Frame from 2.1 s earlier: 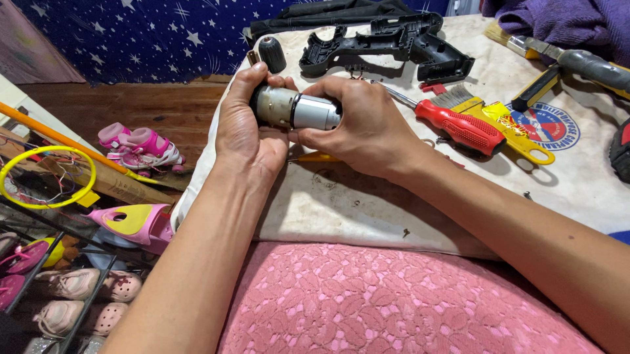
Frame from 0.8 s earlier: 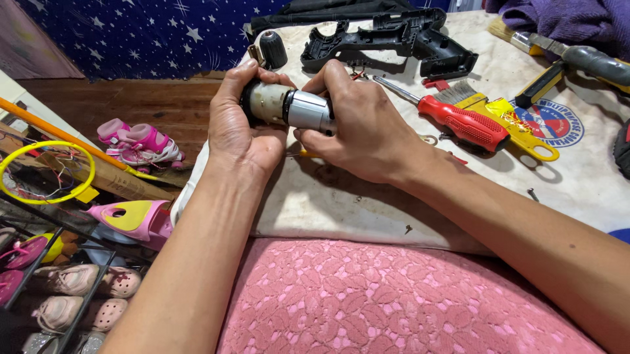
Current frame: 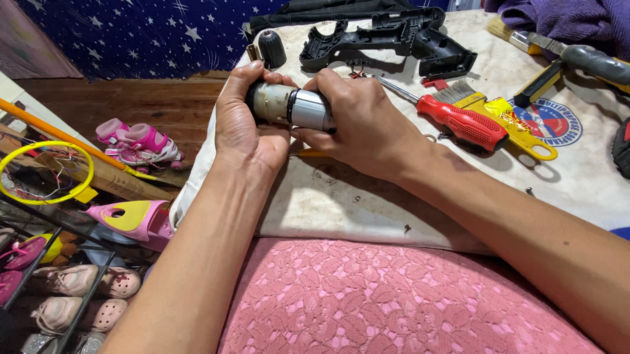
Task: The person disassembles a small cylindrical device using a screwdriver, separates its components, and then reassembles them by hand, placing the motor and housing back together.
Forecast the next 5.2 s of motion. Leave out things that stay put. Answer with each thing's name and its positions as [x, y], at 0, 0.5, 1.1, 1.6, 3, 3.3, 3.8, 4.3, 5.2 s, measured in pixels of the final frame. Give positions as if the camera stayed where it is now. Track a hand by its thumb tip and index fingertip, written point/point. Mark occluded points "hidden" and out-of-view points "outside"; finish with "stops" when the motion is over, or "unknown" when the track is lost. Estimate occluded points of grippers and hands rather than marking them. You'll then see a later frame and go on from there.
cylindrical drill motor and gearbox assembly: [290, 106] [288, 111] [290, 107] [287, 105] [278, 106] [278, 108] [281, 112] stops
left hand: [261, 65]/[256, 72] [256, 71]/[254, 77] [258, 63]/[257, 71] [246, 59]/[249, 68] [252, 62]/[246, 67] [254, 65]/[251, 70] [257, 70]/[258, 74] [261, 72]/[258, 74] [264, 70]/[262, 71]
right hand: [300, 135]/[309, 92] [307, 141]/[313, 97] [294, 134]/[304, 107] [288, 133]/[306, 102] [287, 134]/[303, 110] [290, 132]/[303, 109] [293, 136]/[305, 112] [296, 137]/[310, 117] [290, 137]/[304, 115]

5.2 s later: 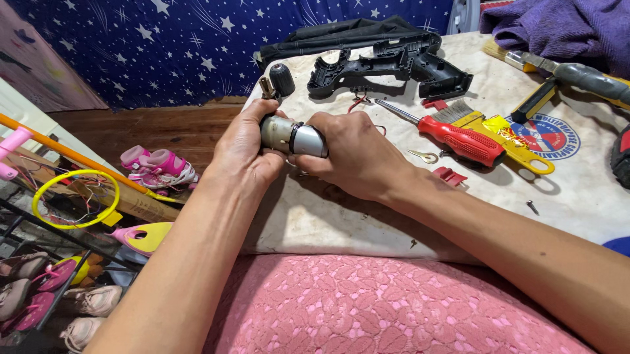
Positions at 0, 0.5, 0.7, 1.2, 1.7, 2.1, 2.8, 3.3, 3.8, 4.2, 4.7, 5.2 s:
cylindrical drill motor and gearbox assembly: [292, 138] [292, 137] [293, 136] [296, 132] [297, 134] [297, 135] [296, 131] [297, 131] [301, 126] [290, 119] [295, 121] [293, 127]
left hand: [273, 101]/[271, 101] [273, 100]/[273, 104] [273, 100]/[273, 105] [275, 96]/[274, 101] [280, 98]/[278, 102] [279, 100]/[278, 103] [275, 111]/[283, 106] [276, 109]/[285, 109] [278, 103]/[287, 103] [259, 83]/[275, 91] [255, 89]/[271, 91] [274, 98]/[280, 102]
right hand: [298, 161]/[310, 140] [301, 161]/[312, 136] [301, 159]/[315, 136] [299, 157]/[321, 137] [301, 159]/[318, 138] [300, 157]/[311, 139] [296, 154]/[312, 142] [296, 154]/[316, 141] [298, 149]/[315, 143] [305, 157]/[318, 116] [302, 148]/[312, 113] [300, 149]/[317, 122]

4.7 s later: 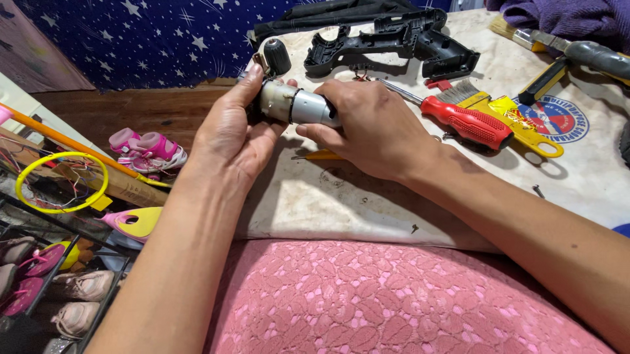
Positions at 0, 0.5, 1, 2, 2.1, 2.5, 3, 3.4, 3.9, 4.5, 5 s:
cylindrical drill motor and gearbox assembly: [292, 104] [290, 111] [291, 107] [276, 97] [273, 100] [265, 106] [261, 112] [266, 110] [264, 117] [263, 113] [278, 116]
black trigger switch with red and black wires: hidden hidden hidden [352, 122] [353, 124] [347, 124] [351, 122] [349, 124] [352, 122] [358, 116] [388, 89]
left hand: [250, 69]/[267, 72] [270, 78]/[276, 84] [267, 79]/[270, 78] [244, 62]/[248, 64] [242, 67]/[246, 66] [234, 73]/[239, 76] [233, 81]/[239, 83] [241, 79]/[248, 80] [240, 86]/[246, 87] [235, 80]/[246, 80] [250, 76]/[255, 81]
right hand: [301, 132]/[311, 96] [298, 134]/[317, 105] [303, 96]/[314, 109] [385, 124]/[352, 102] [382, 127]/[353, 106] [381, 133]/[374, 124] [409, 96]/[404, 90] [422, 93]/[446, 91] [358, 102]/[346, 84] [370, 135]/[356, 102] [378, 107]/[391, 71]

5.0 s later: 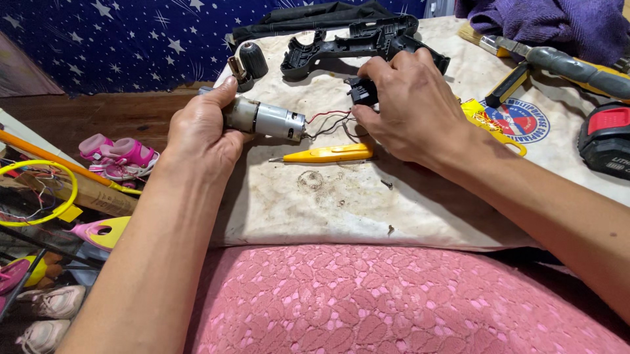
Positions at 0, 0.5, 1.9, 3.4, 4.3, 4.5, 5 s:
cylindrical drill motor and gearbox assembly: [256, 117] [256, 117] [250, 124] stops
black trigger switch with red and black wires: [364, 91] [366, 98] hidden [351, 95] stops
left hand: [227, 76]/[232, 81] [241, 101]/[230, 85] [238, 121]/[210, 98] [308, 122]/[304, 116] [308, 122]/[304, 115] [309, 121]/[304, 115] [315, 126]/[305, 105]
right hand: [355, 109]/[367, 74] [357, 117]/[374, 86] [320, 126]/[316, 111] [319, 121]/[315, 110] [317, 120]/[316, 113] [320, 121]/[316, 113] [323, 103]/[317, 96]

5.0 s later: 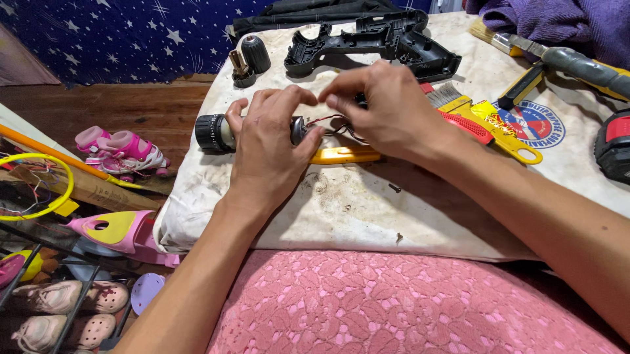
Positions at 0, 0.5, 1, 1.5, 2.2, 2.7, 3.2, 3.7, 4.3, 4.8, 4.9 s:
cylindrical drill motor and gearbox assembly: [256, 132] [257, 123] [253, 118] [251, 130] [248, 136] [259, 131] [263, 129] [266, 128] [273, 95] [293, 50] [292, 51]
black plastic drill housing half: [333, 45] [333, 45] [336, 46] [336, 51] [328, 43] [238, 73] [216, 117] [225, 136] [219, 128] [253, 106] [256, 106]
left hand: [322, 127]/[312, 105] [277, 101]/[271, 90] [271, 110]/[270, 98] [249, 119]/[241, 92] [229, 144]/[219, 111] [134, 100]/[169, 85] [149, 118]/[168, 115] [154, 122]/[172, 126] [147, 126]/[161, 122] [216, 116]/[229, 113] [223, 118]/[239, 112]
right hand: [331, 103]/[324, 95] [357, 70]/[359, 32] [364, 61]/[375, 54] [356, 74]/[375, 55] [346, 65]/[359, 41] [285, 110]/[290, 69] [304, 78]/[298, 70] [267, 141]/[273, 107] [279, 109]/[295, 109] [291, 59]/[310, 69] [288, 59]/[310, 73]

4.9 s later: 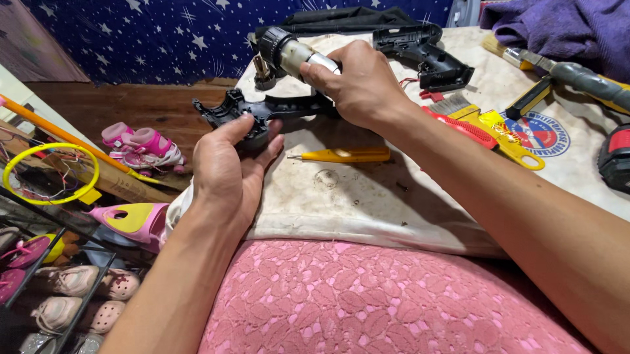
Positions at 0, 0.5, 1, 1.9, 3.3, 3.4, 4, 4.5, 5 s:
cylindrical drill motor and gearbox assembly: [306, 61] [276, 72] [264, 89] [248, 117] [244, 122] stops
black plastic drill housing half: [271, 108] [269, 115] [265, 125] [287, 107] [281, 101] [281, 100] [282, 101] [279, 102] [277, 102]
black trigger switch with red and black wires: [377, 87] [377, 87] [377, 87] [377, 87] hidden hidden [330, 141] [331, 128] [314, 138]
left hand: [241, 116]/[255, 113] [225, 119]/[244, 111] [235, 133]/[240, 152] [207, 102]/[224, 116] [205, 113]/[215, 103] [205, 112]/[215, 103] [206, 111]/[217, 111] [204, 118]/[211, 103] [205, 118]/[214, 107]
right hand: [302, 69]/[322, 82] [275, 82]/[291, 89] [263, 102]/[279, 99] [258, 141]/[263, 101] [270, 148]/[288, 124] [269, 148]/[286, 118] [318, 152]/[314, 125] [315, 130]/[318, 118] [289, 154]/[295, 116]

